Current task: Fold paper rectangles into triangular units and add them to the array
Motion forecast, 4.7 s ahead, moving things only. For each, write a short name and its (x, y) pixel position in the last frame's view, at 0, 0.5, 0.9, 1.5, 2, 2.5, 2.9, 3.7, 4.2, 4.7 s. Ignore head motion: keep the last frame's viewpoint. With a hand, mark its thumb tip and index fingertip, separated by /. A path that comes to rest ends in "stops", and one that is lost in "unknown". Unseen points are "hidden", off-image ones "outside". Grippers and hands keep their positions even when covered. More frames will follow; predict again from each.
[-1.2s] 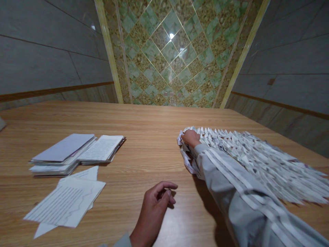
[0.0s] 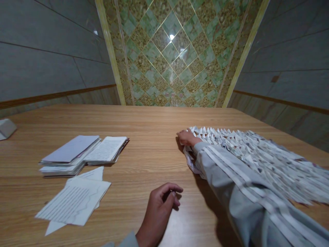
pale lavender paper sheet: (71, 148) (71, 148) (71, 148) (77, 147) (73, 148) (139, 166) (202, 214) (191, 202) stops
left hand: (178, 191)/(182, 191) (177, 193)/(183, 194) (134, 154)/(138, 147) (73, 156)/(68, 152) (67, 151)/(63, 145) (128, 175)/(130, 172) (179, 208)/(185, 209) (187, 222)/(182, 231) (185, 220)/(187, 199) (182, 223)/(190, 217)
right hand: (177, 141)/(176, 136) (192, 150)/(186, 151) (198, 212)/(191, 220) (197, 209)/(191, 219) (198, 210)/(191, 217) (199, 205)/(190, 180) (203, 206)/(199, 207) (199, 216)/(200, 224) (201, 209)/(192, 188) (198, 210)/(191, 202)

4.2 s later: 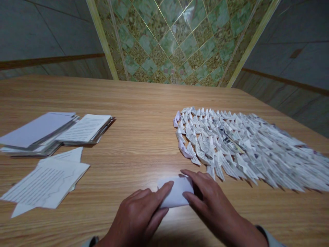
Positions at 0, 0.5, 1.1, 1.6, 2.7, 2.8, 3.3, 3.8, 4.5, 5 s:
pale lavender paper sheet: (175, 191) (173, 190) (174, 188) (174, 188) (175, 189) (175, 189) (174, 188) (172, 189) (168, 187) (169, 191)
left hand: (167, 207)/(172, 186) (165, 207)/(174, 202) (170, 240)/(180, 207) (168, 233)/(180, 205) (165, 224)/(181, 204) (164, 226)/(180, 204) (163, 224)/(179, 203) (163, 226)/(181, 202) (160, 218)/(171, 200) (164, 199)/(167, 196)
right hand: (187, 193)/(180, 173) (185, 193)/(178, 185) (184, 192)/(179, 188) (180, 208)/(182, 214) (189, 193)/(183, 176) (191, 190)/(187, 173) (187, 185)/(181, 173) (183, 192)/(178, 169) (180, 200)/(172, 191) (171, 196)/(174, 199)

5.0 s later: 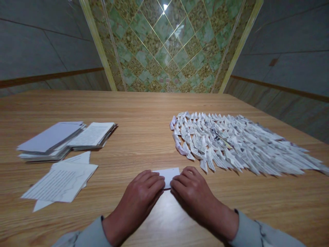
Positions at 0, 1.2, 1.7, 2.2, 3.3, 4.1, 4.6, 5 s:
pale lavender paper sheet: (167, 177) (170, 190) (172, 190) (171, 189) (170, 185) (172, 187) (172, 187) (172, 190)
left hand: (164, 188)/(167, 186) (165, 201)/(163, 203) (163, 205)/(174, 199) (160, 198)/(166, 197) (160, 199)/(174, 194) (163, 211)/(172, 202) (161, 199)/(171, 190) (165, 200)/(165, 189)
right hand: (170, 188)/(173, 189) (178, 195)/(178, 200) (178, 187)/(170, 173) (174, 186)/(165, 171) (170, 189)/(164, 167) (180, 182)/(171, 165) (178, 178)/(172, 169) (175, 195)/(167, 175)

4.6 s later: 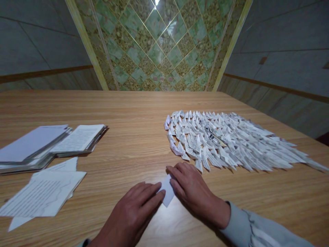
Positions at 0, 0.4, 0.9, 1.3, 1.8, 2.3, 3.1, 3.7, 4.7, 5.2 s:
pale lavender paper sheet: (167, 190) (167, 193) (173, 193) (169, 189) (167, 185) (166, 186) (167, 185) (167, 183) (164, 184) (167, 187)
left hand: (155, 205)/(165, 194) (159, 204)/(160, 193) (158, 203)/(168, 194) (165, 199)/(164, 204) (165, 197)/(163, 202) (164, 194)/(157, 197) (164, 192)/(165, 195) (166, 191)/(162, 196) (164, 193)/(161, 198) (164, 200)/(166, 198)
right hand: (173, 179)/(166, 171) (170, 198)/(162, 178) (172, 186)/(176, 188) (181, 177)/(172, 182) (172, 198)/(170, 200) (168, 198)/(172, 200) (171, 199)/(170, 196) (169, 199)/(172, 199) (167, 193)/(170, 198) (174, 191)/(170, 192)

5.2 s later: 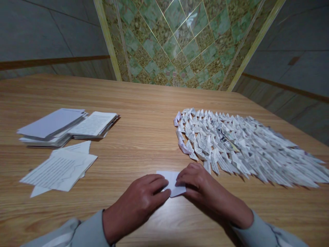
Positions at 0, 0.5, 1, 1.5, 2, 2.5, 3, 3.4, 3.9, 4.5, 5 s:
left hand: (169, 197)/(171, 195) (158, 204)/(170, 200) (160, 199)/(166, 199) (163, 201)/(171, 194) (160, 203)/(171, 199) (156, 205)/(171, 198) (166, 218)/(176, 200) (165, 216)/(175, 199) (166, 216)/(175, 201) (165, 199)/(174, 198) (164, 201)/(174, 198)
right hand: (179, 189)/(175, 189) (176, 187)/(179, 189) (175, 182)/(177, 183) (177, 179)/(177, 180) (182, 174)/(180, 177) (186, 176)/(182, 176) (178, 183)/(180, 180) (179, 182)/(178, 180) (176, 181)/(176, 181) (172, 183)/(177, 186) (175, 187)/(173, 186)

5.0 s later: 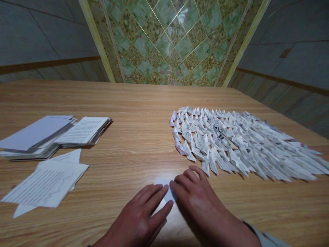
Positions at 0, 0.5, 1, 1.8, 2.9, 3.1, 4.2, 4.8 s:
pale lavender paper sheet: (167, 191) (171, 191) (170, 190) (170, 196) (167, 182) stops
left hand: (161, 209)/(172, 204) (159, 210)/(169, 204) (170, 192)/(169, 194) (166, 188)/(162, 193) (162, 188)/(160, 194) (162, 186)/(160, 193) (163, 184)/(163, 190) (169, 185)/(168, 185)
right hand: (173, 191)/(170, 190) (178, 203)/(173, 198) (179, 202)/(173, 192) (175, 192)/(173, 188) (173, 186)/(175, 188) (172, 184)/(175, 185) (168, 190)/(174, 186) (168, 182)/(170, 184)

